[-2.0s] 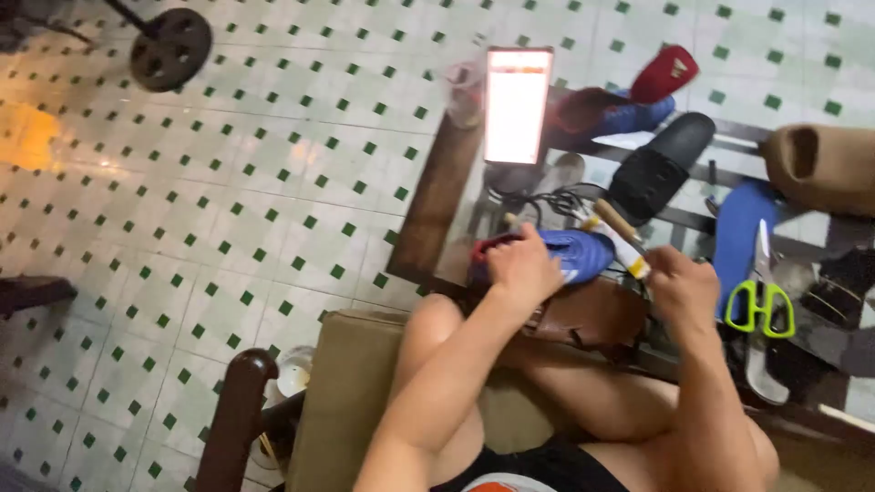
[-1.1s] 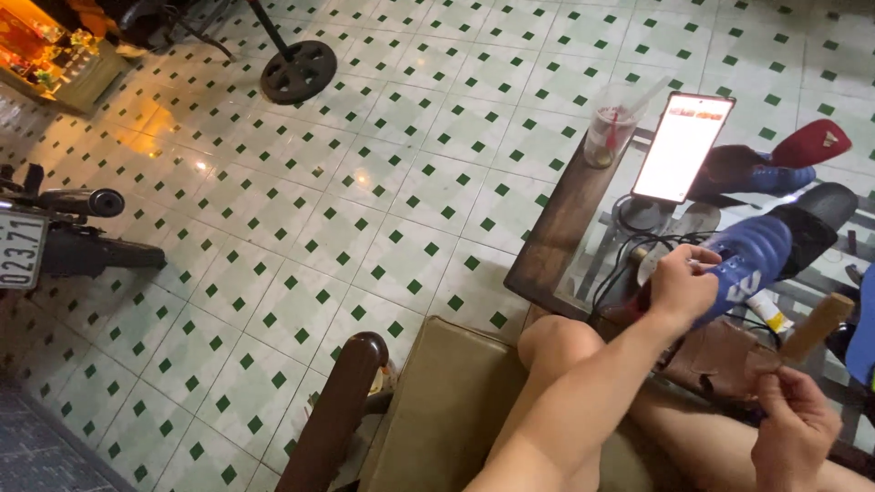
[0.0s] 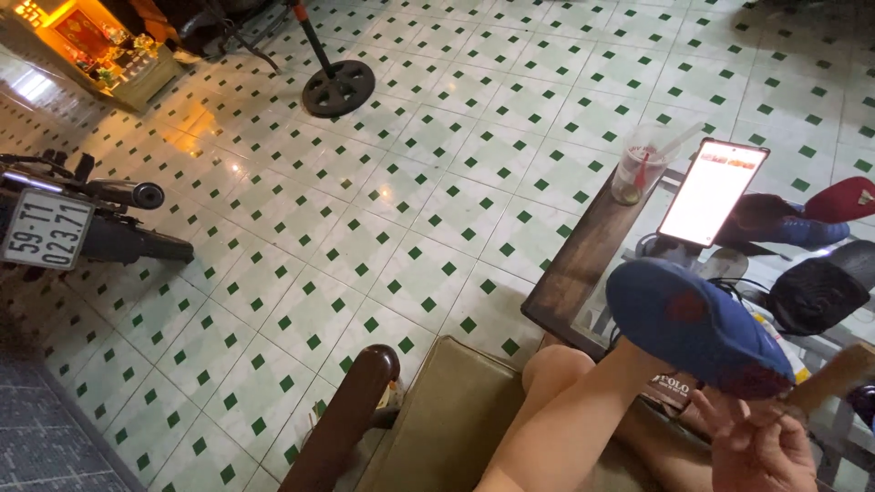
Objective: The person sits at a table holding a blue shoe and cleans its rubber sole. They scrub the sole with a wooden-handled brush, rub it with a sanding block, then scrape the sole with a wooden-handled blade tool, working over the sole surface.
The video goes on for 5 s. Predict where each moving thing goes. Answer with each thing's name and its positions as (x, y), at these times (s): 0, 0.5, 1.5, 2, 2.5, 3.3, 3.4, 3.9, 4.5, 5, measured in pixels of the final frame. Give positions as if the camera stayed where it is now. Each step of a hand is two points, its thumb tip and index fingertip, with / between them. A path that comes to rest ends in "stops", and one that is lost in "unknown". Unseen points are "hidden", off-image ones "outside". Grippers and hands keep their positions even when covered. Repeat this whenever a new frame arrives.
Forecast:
blue shoe with red sole patches: (697, 331) (691, 324) (694, 329) (707, 331) (702, 333) (698, 326) (703, 329) (714, 344) (725, 339) (723, 339)
wooden-handled tool: (827, 383) (813, 376) (843, 421) outside (764, 324) (744, 351) outside (738, 354) outside outside
left hand: (677, 295)/(686, 293) (664, 265)/(674, 278) (708, 329)/(712, 296) (715, 346)/(725, 292) (697, 349)/(717, 298) (694, 341)/(718, 291) (697, 339)/(723, 286) (707, 358)/(735, 304) (731, 351)/(742, 300) (732, 351)/(745, 299)
right hand: (767, 423)/(771, 424) (761, 408)/(754, 415) (798, 451)/(797, 440) (784, 442)/(770, 429) (754, 376)/(741, 386) (751, 399)/(743, 398) (768, 433)/(741, 426) (761, 425)/(737, 402) outside outside

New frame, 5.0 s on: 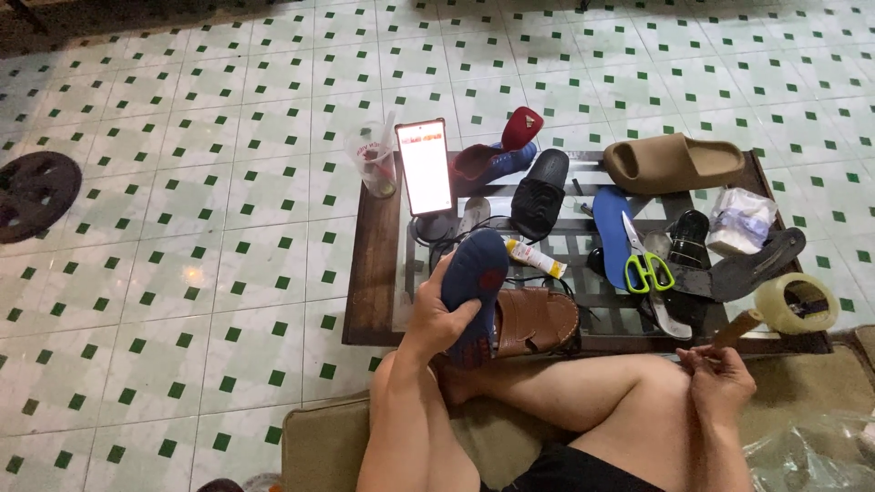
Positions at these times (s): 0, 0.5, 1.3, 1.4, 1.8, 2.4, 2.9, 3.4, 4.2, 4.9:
blue shoe with red sole patches: (473, 292) (474, 293) (473, 293) (472, 293) (472, 293) (471, 295) (471, 292) (468, 289) (478, 267) (496, 265)
wooden-handled tool: (731, 332) (735, 355) (745, 354) (753, 357) (752, 363) (743, 362) (736, 364) (726, 365) (494, 250) (504, 255)
left hand: (481, 299)/(472, 251) (481, 301)/(471, 254) (482, 299)/(469, 253) (482, 299)/(467, 251) (483, 300)/(468, 253) (478, 301)/(466, 253) (481, 300)/(466, 252) (477, 294)/(464, 249) (482, 266)/(465, 221) (500, 263)/(484, 222)
right hand: (690, 350)/(694, 355) (690, 358)/(697, 355) (697, 359)/(704, 360) (696, 356)/(705, 360) (697, 357)/(704, 363) (700, 360)/(709, 364) (691, 361)/(699, 360) (685, 354)/(687, 353) (526, 272)/(509, 274) (539, 290)/(522, 289)

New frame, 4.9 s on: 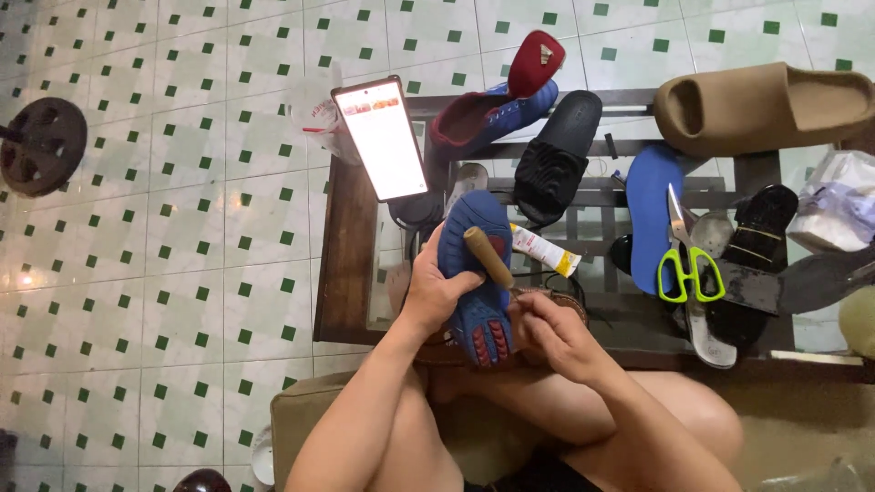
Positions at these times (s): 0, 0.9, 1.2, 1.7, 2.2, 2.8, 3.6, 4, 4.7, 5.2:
blue shoe with red sole patches: (477, 277) (488, 282) (486, 282) (483, 280) (486, 282) (482, 281) (483, 281) (485, 282) (485, 295) (497, 309)
wooden-handled tool: (491, 261) (583, 312) (519, 256) (569, 313) (543, 306) (550, 308) (573, 318) (541, 268) (585, 210) (590, 212)
left hand: (482, 276)/(465, 218) (493, 284)/(484, 225) (490, 280)/(480, 224) (487, 283)/(475, 225) (491, 284)/(480, 225) (487, 283)/(476, 225) (484, 286)/(475, 227) (484, 286)/(474, 227) (480, 264)/(463, 229) (503, 296)/(483, 288)
right hand: (532, 311)/(511, 307) (573, 314)/(554, 324) (549, 300)/(541, 297) (535, 300)/(523, 301) (548, 301)/(532, 297) (563, 328)/(545, 320) (563, 315)/(547, 335) (550, 302)/(540, 303) (595, 261)/(601, 274) (593, 252)/(609, 269)

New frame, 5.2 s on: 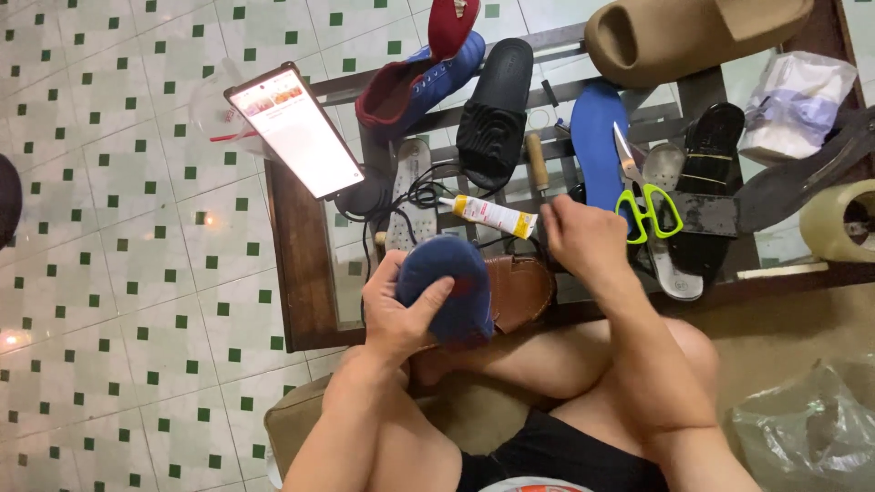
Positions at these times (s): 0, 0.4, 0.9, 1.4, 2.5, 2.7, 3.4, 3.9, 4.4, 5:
blue shoe with red sole patches: (446, 291) (431, 275) (417, 295) (422, 326) (403, 327) (398, 314) (384, 295) (417, 276) (450, 456) (434, 404)
dark red sandpaper piece: hidden hidden hidden hidden hidden hidden (522, 178) (463, 277) (499, 426) (459, 296)
blue insole: (597, 148) (597, 148) (592, 118) (618, 110) (615, 93) (615, 92) (608, 144) stops
green-handled scissors: (640, 193) (640, 193) (640, 193) (683, 212) hidden hidden (643, 178) stops
left hand: (449, 277)/(428, 272) (421, 254)/(406, 239) (403, 265)/(393, 261) (402, 304)/(416, 298) (401, 305)/(384, 312) (361, 283)/(374, 285) (354, 273)/(341, 257) (456, 297)/(421, 279) (470, 468)/(450, 409) (444, 417)/(438, 331)
right hand: (544, 209)/(563, 222) (506, 367)/(490, 339) (567, 191)/(594, 135) (630, 175)/(652, 109) (598, 151)/(626, 123) (591, 159)/(609, 138) (527, 188)/(525, 161) (466, 275)/(456, 272) (487, 448)/(479, 455) (453, 295)/(467, 289)

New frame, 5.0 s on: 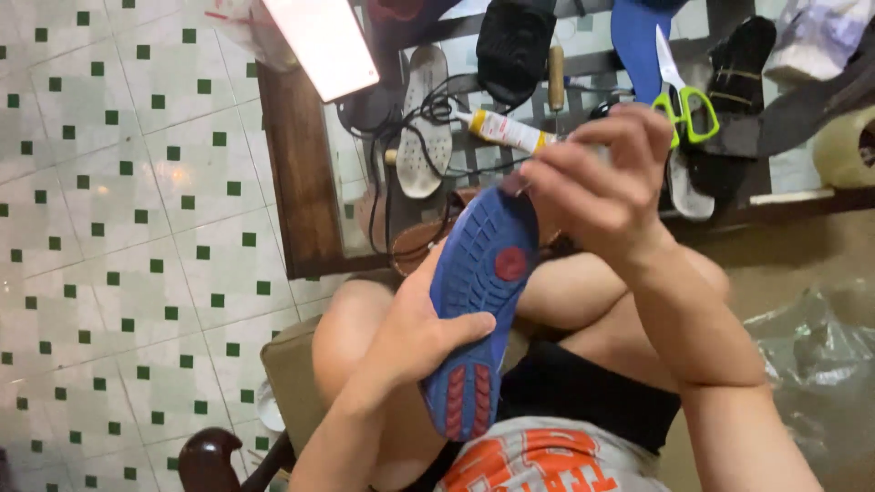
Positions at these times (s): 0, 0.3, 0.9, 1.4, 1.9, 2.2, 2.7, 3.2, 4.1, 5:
blue shoe with red sole patches: (479, 307) (490, 233) (515, 221) (513, 217) (515, 216) (514, 211) (513, 215) (517, 219) (519, 211) (511, 211)
dark red sandpaper piece: (525, 178) (529, 114) (559, 149) (557, 140) (551, 134) (546, 148) (557, 141) (563, 146) (546, 165) (571, 179)
left hand: (493, 317)/(479, 236) (498, 234)/(501, 175) (530, 219)/(533, 169) (524, 218)/(523, 163) (524, 218)/(527, 164) (521, 217)/(523, 161) (522, 216)/(517, 160) (530, 219)/(531, 162) (514, 228)/(529, 157) (524, 208)/(516, 162)
right hand: (521, 173)/(532, 171) (530, 110)/(534, 110) (542, 139)/(548, 143) (549, 132)/(557, 135) (540, 143)/(541, 147) (536, 180)/(528, 172) (549, 147)/(551, 145) (546, 148)/(546, 145) (539, 203)/(530, 189) (559, 168)/(557, 171)

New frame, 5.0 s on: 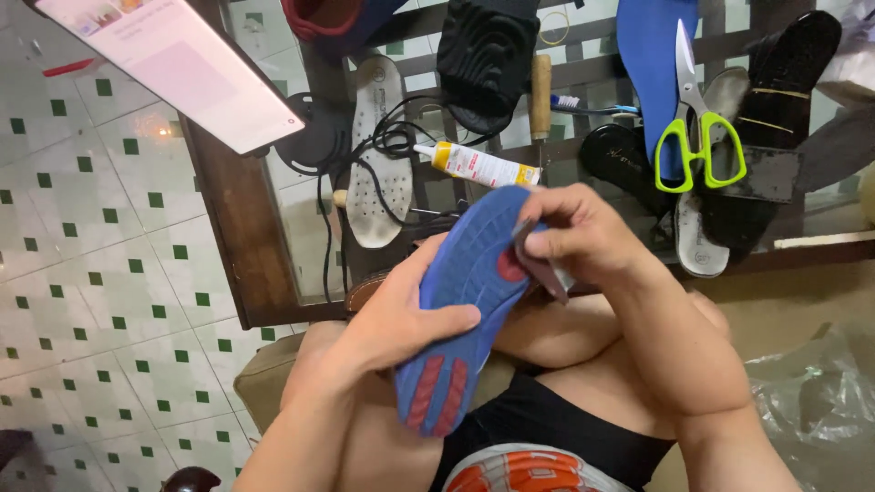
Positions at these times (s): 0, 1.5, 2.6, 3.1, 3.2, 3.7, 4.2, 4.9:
blue shoe with red sole patches: (465, 307) (487, 261) (493, 252) (483, 239) (473, 236) (468, 227) (462, 221) (484, 222)
dark red sandpaper piece: (541, 262) (535, 229) (549, 212) (575, 151) (525, 218) (535, 189) (527, 204) (531, 199)
left hand: (477, 313)/(477, 232) (481, 316)/(469, 245) (491, 315)/(465, 252) (468, 306)/(442, 232) (470, 304)/(442, 233) (460, 297)/(428, 229) (452, 290)/(416, 224) (455, 257)/(444, 222)
right hand: (526, 251)/(526, 246) (500, 254)/(525, 236) (527, 247)/(526, 244) (565, 142)/(561, 158) (513, 223)/(508, 236) (518, 187)/(528, 197) (521, 196)/(526, 203) (515, 214)/(516, 223)

